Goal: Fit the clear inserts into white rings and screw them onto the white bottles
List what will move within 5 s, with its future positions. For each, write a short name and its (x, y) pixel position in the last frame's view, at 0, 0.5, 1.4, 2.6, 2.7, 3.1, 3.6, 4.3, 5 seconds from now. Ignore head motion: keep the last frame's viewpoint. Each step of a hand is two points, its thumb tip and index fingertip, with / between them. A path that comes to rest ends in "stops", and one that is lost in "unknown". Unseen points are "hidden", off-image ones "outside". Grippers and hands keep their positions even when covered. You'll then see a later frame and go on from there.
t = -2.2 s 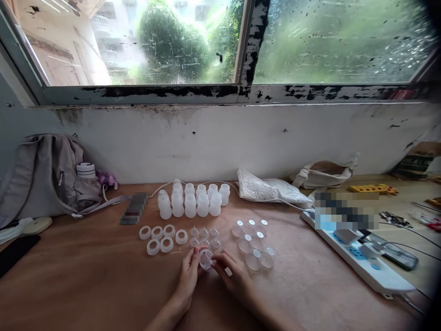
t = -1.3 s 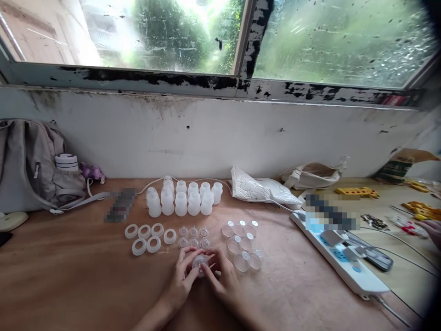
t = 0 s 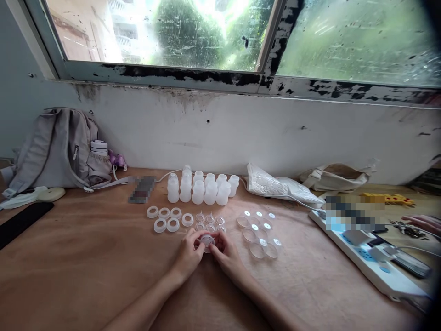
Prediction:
left hand: (205, 242)/(212, 234) (209, 238)/(212, 235) (209, 241)/(208, 246) (209, 242)/(207, 247) (210, 244)/(207, 248) (211, 245)/(208, 249) (210, 243)/(211, 244) (209, 247)/(211, 242) (207, 239)/(211, 237)
right hand: (209, 242)/(209, 241) (212, 239)/(210, 241) (211, 241)/(210, 245) (210, 242)/(209, 245) (211, 242)/(210, 247) (210, 244)/(212, 250) (214, 243)/(212, 245) (215, 248)/(212, 242) (218, 239)/(213, 232)

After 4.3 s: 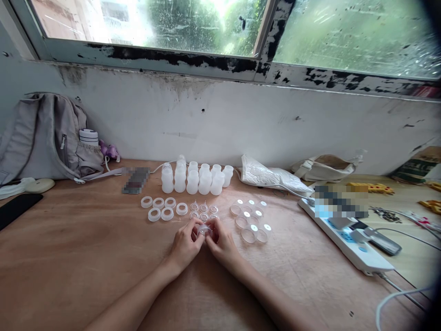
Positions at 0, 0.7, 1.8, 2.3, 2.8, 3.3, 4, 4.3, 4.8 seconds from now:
white screw ring: (204, 232) (203, 232) (198, 235) (200, 225) (200, 222) (194, 223) (191, 216) stops
clear nipple insert: (204, 230) (203, 230) (198, 233) (200, 223) (200, 220) (193, 222) (189, 216) stops
white plastic bottle: (193, 168) (193, 168) (193, 168) (193, 168) (193, 168) (193, 168) (197, 146) (213, 197) (208, 227)
left hand: (202, 233)/(204, 228) (201, 225)/(205, 223) (202, 237)/(206, 228) (200, 228)/(201, 220) (196, 225)/(198, 219) (195, 225)/(197, 220) (192, 221)/(193, 215) (187, 213)/(188, 211) (189, 211)/(190, 215)
right hand: (208, 234)/(205, 229) (210, 225)/(206, 219) (206, 229)/(208, 234) (210, 225)/(207, 221) (212, 218)/(210, 213) (198, 160)/(200, 157) (200, 143)/(206, 139) (216, 190)/(221, 184) (201, 233)/(207, 216)

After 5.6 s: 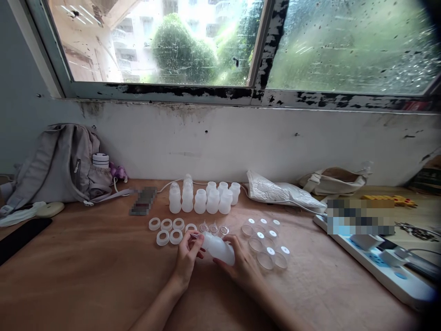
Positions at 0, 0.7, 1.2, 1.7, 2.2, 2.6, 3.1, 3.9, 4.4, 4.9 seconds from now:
white screw ring: (205, 241) (206, 241) (206, 241) (207, 242) (205, 242) (205, 244) (203, 254) (201, 252) (198, 258) (210, 236)
clear nipple insert: (199, 238) (200, 238) (200, 238) (202, 237) (200, 236) (201, 239) (197, 248) (196, 248) (192, 251) (208, 226)
white plastic bottle: (220, 250) (221, 250) (223, 250) (224, 263) (222, 264) (223, 268) (227, 282) (215, 270) (216, 288) (216, 264)
left hand: (201, 235)/(201, 236) (204, 237)/(201, 236) (205, 237)/(202, 237) (201, 236)/(207, 230) (202, 238)/(201, 228) (206, 240)/(204, 232) (212, 251)/(208, 233) (210, 245)/(205, 236) (212, 256)/(209, 257) (214, 248)/(218, 243)
right hand: (219, 257)/(222, 243) (220, 257)/(221, 243) (223, 256)/(222, 240) (219, 260)/(217, 257) (217, 262)/(215, 258) (219, 258)/(214, 261) (220, 255)/(208, 283) (210, 284)/(206, 259) (211, 292)/(208, 286) (221, 250)/(208, 263)

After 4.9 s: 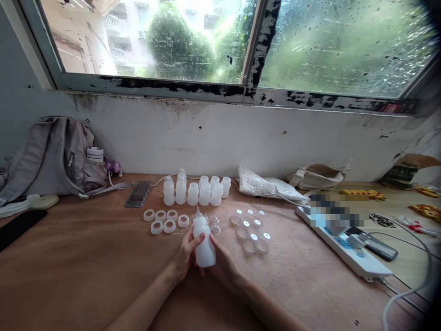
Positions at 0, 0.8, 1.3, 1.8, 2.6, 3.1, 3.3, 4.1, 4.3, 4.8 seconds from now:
white screw ring: (200, 223) (203, 221) (214, 231) (220, 239) (230, 246) (229, 262) (228, 260) (229, 266) (227, 261) (217, 213)
clear nipple insert: (198, 215) (204, 214) (220, 226) (227, 235) (236, 244) (237, 264) (236, 261) (236, 267) (235, 260) (224, 210)
white plastic bottle: (204, 247) (200, 241) (201, 246) (205, 252) (209, 253) (207, 261) (206, 261) (208, 265) (207, 261) (200, 221)
clear bottle cap: (249, 245) (250, 245) (232, 228) (234, 232) (237, 244) (240, 264) (239, 261) (239, 266) (237, 260) (226, 210)
left hand: (203, 233)/(207, 230) (198, 231)/(202, 227) (202, 234)/(203, 228) (210, 241)/(211, 236) (211, 245)/(213, 241) (205, 235)/(209, 252) (201, 233)/(206, 252) (197, 236)/(205, 255) (197, 234)/(205, 251) (183, 222)/(186, 218)
right hand: (209, 235)/(197, 247) (250, 236)/(250, 235) (238, 220)/(239, 231) (241, 224)/(240, 232) (238, 229)/(234, 240) (233, 226)/(225, 246) (233, 227)/(223, 248) (227, 235)/(224, 254) (231, 230)/(227, 247) (230, 206)/(226, 205)

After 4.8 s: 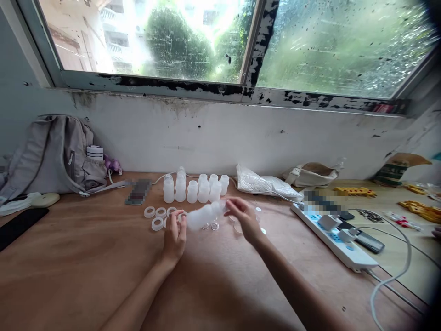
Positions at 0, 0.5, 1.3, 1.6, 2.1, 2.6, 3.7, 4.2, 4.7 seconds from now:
white screw ring: (216, 209) (202, 165) (192, 175) stops
clear nipple insert: (223, 206) (205, 159) hidden hidden (193, 169) stops
white plastic bottle: (200, 217) (197, 173) (192, 181) stops
clear bottle cap: (225, 206) (206, 158) (192, 170) stops
white screw ring: (183, 217) (183, 217) (183, 217) (183, 217) (185, 222) (196, 228) (205, 236) (207, 232) (205, 236)
clear nipple insert: (214, 225) (214, 225) (214, 225) (214, 225) (214, 225) (215, 224) (211, 234) (208, 232) (205, 236)
left hand: (183, 218)/(186, 214) (182, 222)/(184, 218) (182, 224)/(185, 217) (182, 225)/(185, 218) (187, 228)/(187, 222) (197, 231)/(198, 217) (206, 243)/(209, 227) (204, 239)/(208, 223) (202, 239)/(209, 226)
right hand: (228, 202)/(224, 201) (204, 156)/(205, 154) (190, 169)/(191, 167) (192, 171)/(193, 166) (211, 205)/(209, 203) (216, 226)/(215, 224) (212, 234)/(214, 230) (213, 234)/(210, 226) (207, 238)/(209, 233)

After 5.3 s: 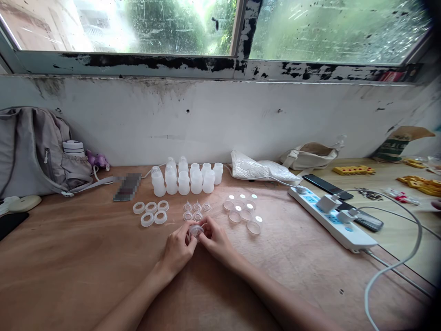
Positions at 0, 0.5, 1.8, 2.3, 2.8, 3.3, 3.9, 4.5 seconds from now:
left hand: (192, 237)/(198, 227) (195, 228)/(196, 228) (196, 234)/(196, 229) (195, 235)/(195, 231) (194, 230)/(195, 232) (194, 232)/(194, 234) (192, 226)/(193, 224) (195, 226)/(196, 224)
right hand: (200, 234)/(199, 230) (199, 228)/(197, 227) (200, 234)/(199, 229) (200, 234)/(201, 232) (200, 230)/(198, 232) (199, 231)/(203, 235) (200, 226)/(197, 220) (199, 226)/(201, 229)

